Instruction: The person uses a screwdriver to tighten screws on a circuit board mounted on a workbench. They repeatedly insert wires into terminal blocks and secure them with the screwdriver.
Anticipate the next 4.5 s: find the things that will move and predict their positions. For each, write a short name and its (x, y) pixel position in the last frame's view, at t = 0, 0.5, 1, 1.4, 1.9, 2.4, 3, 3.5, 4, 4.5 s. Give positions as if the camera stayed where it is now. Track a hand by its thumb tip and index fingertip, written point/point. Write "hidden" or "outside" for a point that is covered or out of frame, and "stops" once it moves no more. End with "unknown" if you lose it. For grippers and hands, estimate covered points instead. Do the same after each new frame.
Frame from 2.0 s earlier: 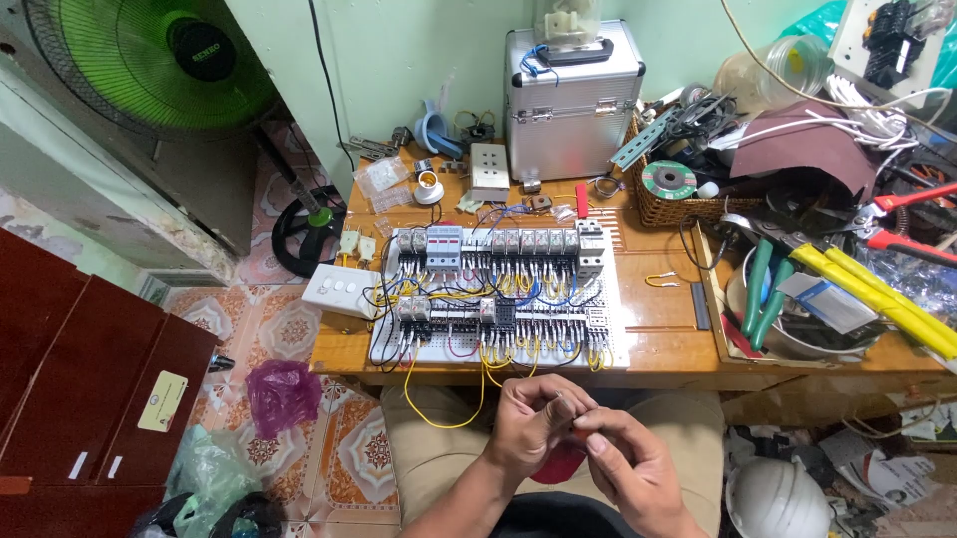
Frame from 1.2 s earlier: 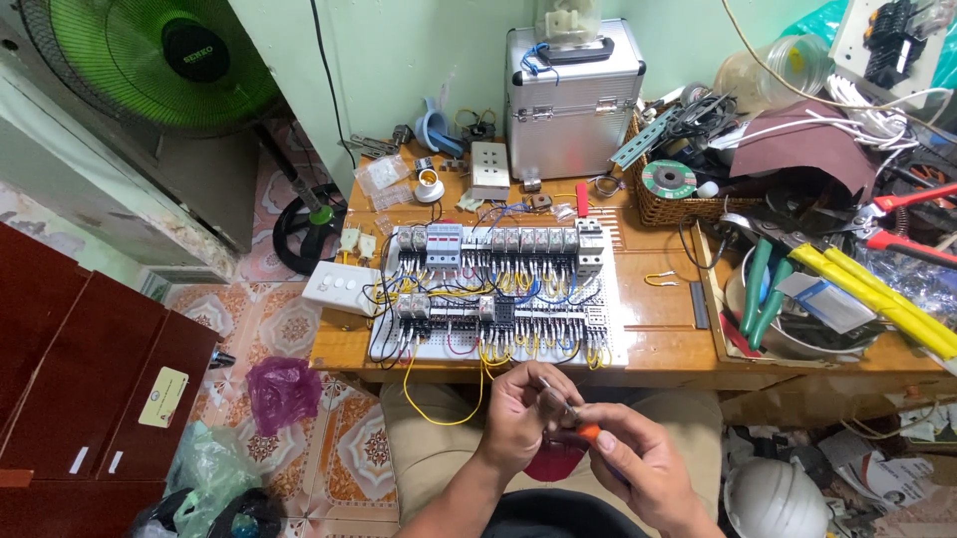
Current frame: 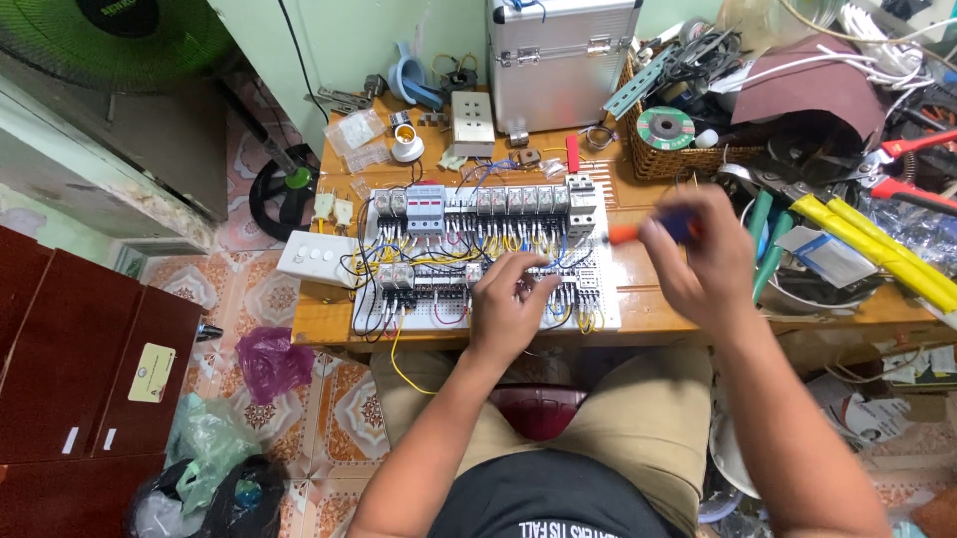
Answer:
screwdriver with orange and blue handle: (625, 233) (563, 176) (557, 176) (545, 176) (542, 178) (546, 173) (547, 173) (534, 186) (532, 188) (536, 179)
short jumper wire with white ends: (544, 271) hidden hidden hidden (535, 240) (535, 241) (532, 244) stops
left hand: (556, 276)/(546, 264) (552, 241)/(537, 236) (541, 238)/(532, 235) (540, 240)/(530, 231) (535, 238)/(530, 232) (537, 241)/(536, 244) (536, 242)/(536, 245) (532, 241)/(532, 242) (532, 244)/(532, 246) (538, 247)/(535, 252)
right hand: (648, 218)/(662, 204) (554, 178)/(558, 159) (547, 180)/(553, 164) (528, 181)/(554, 169) (537, 192)/(538, 163) (537, 183)/(534, 164) (545, 184)/(538, 165) (521, 178)/(524, 171) (538, 192)/(516, 167) (536, 189)/(520, 163)

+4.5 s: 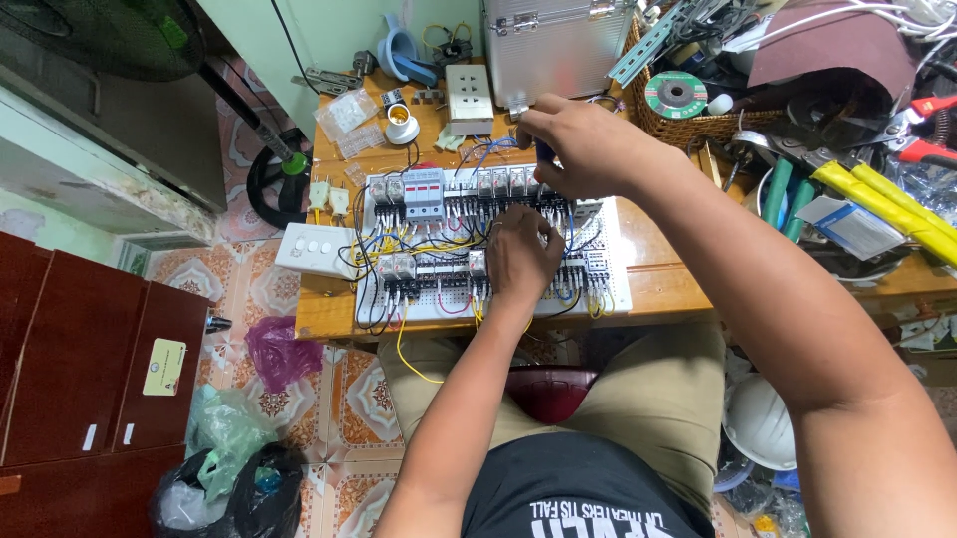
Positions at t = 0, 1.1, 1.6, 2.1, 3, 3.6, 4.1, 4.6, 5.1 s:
right hand: (543, 172)/(525, 144) (527, 184)/(524, 140) (521, 172)/(531, 131) (541, 152)/(534, 130) (541, 172)/(547, 139) (538, 177)/(534, 145) (538, 180)/(528, 147) (535, 176)/(527, 136) (546, 169)/(545, 134)

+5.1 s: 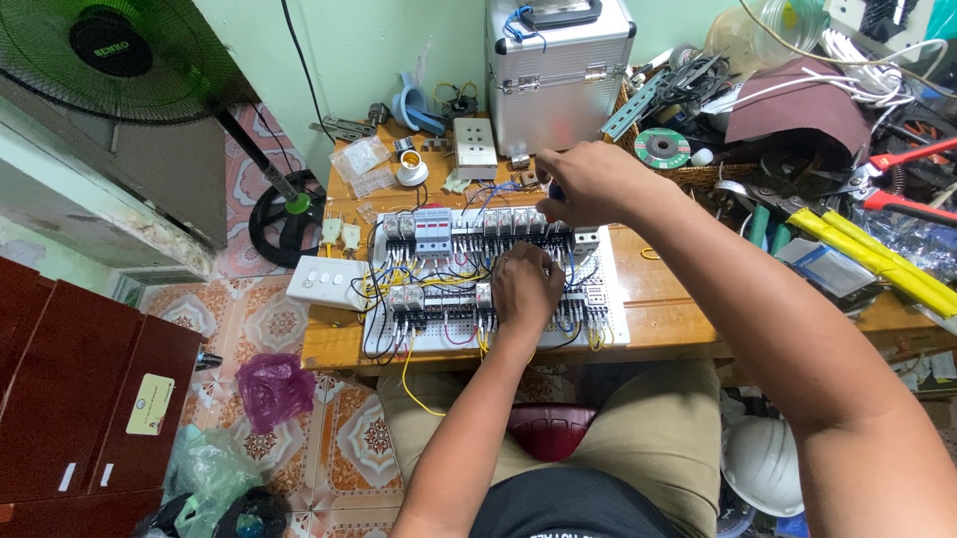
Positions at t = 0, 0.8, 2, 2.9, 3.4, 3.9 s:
screwdriver with orange and blue handle: (555, 194) (598, 153) (706, 272) (704, 267) stops
left hand: (549, 267)/(547, 270) (548, 265)/(552, 271) (642, 229)/(643, 228) (668, 233)/(662, 216) (655, 225)/(654, 223) (573, 203)/(572, 188)
right hand: (548, 209)/(546, 179) (604, 166)/(636, 147) (689, 276)/(712, 267) (689, 272)/(711, 263) stops

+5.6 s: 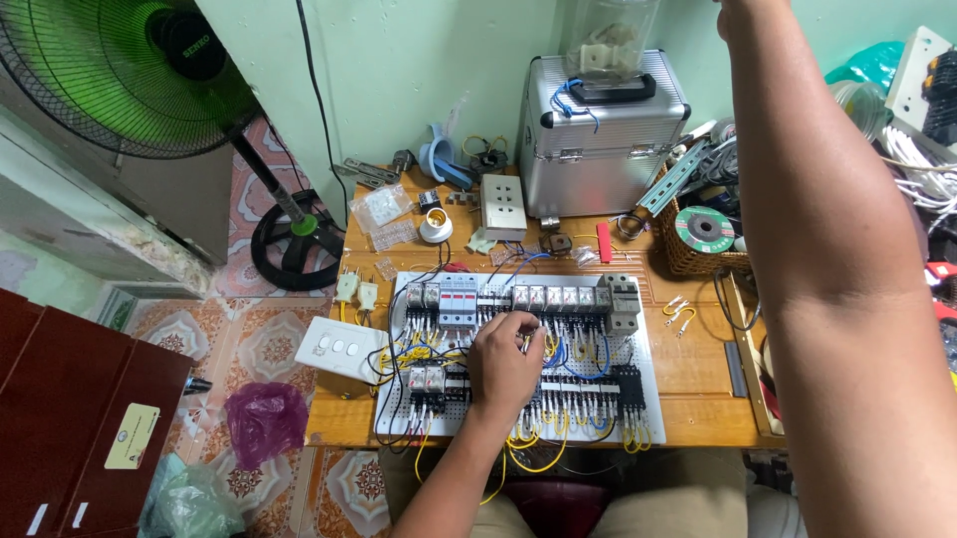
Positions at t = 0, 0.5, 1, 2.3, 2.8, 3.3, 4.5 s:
screwdriver with orange and blue handle: hidden hidden hidden (583, 300) (566, 306) (553, 289) (551, 303)
short yellow jumper wire with white ends: (525, 339) (522, 339) (519, 341) (543, 349) hidden hidden hidden
left hand: (539, 331)/(537, 326) (538, 329)/(536, 326) (536, 331)/(532, 329) (543, 360)/(533, 347) (543, 361)/(536, 354) stops

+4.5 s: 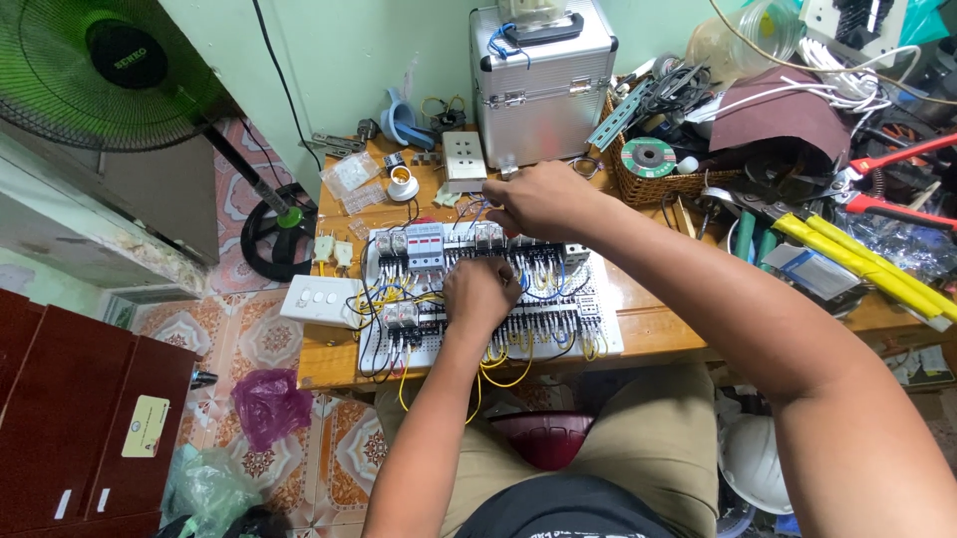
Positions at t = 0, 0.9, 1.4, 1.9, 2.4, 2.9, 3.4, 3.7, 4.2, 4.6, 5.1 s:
screwdriver with orange and blue handle: (508, 221) (507, 220) (518, 223) (510, 215) (516, 211) (519, 209) (523, 205) (524, 204) (513, 206) (503, 220) (497, 223)
right hand: (489, 217)/(503, 200) (503, 233)/(485, 206) (506, 218)/(500, 203) (506, 226)/(493, 202) (509, 218)/(499, 203) (508, 216)/(505, 202) (520, 210)/(511, 196) (521, 208)/(512, 196) (507, 209)/(503, 200) (507, 228)/(489, 206) (492, 225)/(488, 215)

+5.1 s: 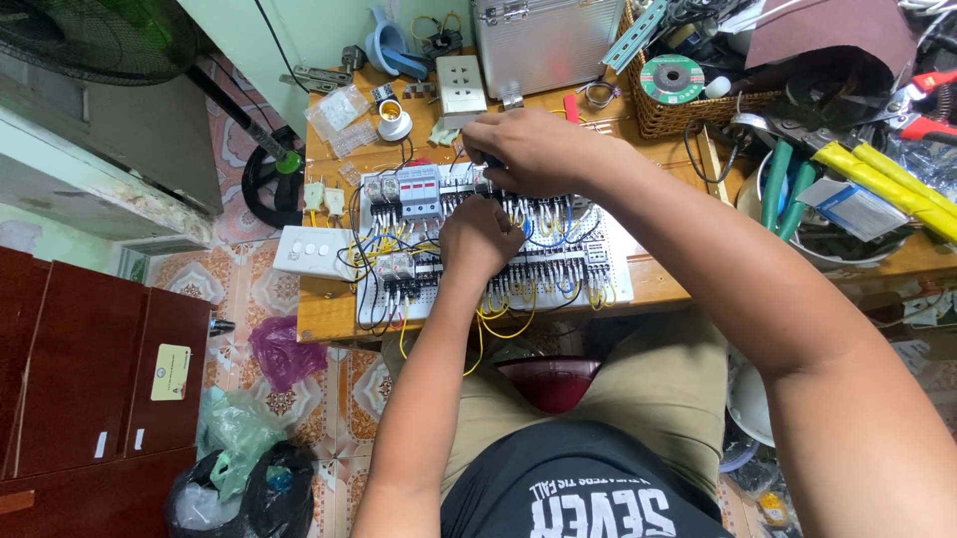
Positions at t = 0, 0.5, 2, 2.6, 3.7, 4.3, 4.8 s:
screwdriver with orange and blue handle: (493, 167) (506, 169) (698, 150) (718, 212) (549, 164) (523, 158) (517, 165)
short yellow jumper wire with white ends: hidden hidden (655, 168) hidden (524, 227) hidden hidden
left hand: (512, 234)/(506, 242) (509, 236)/(510, 246) (546, 216)/(537, 218) (662, 176)/(656, 180) (520, 231)/(520, 228) (512, 222)/(517, 232) (514, 226)/(518, 235)
right hand: (488, 170)/(483, 158) (480, 153)/(516, 148) (689, 173)/(711, 184) (718, 231)/(724, 249) (547, 154)/(557, 120) (515, 170)/(512, 138) (511, 160)/(511, 138)

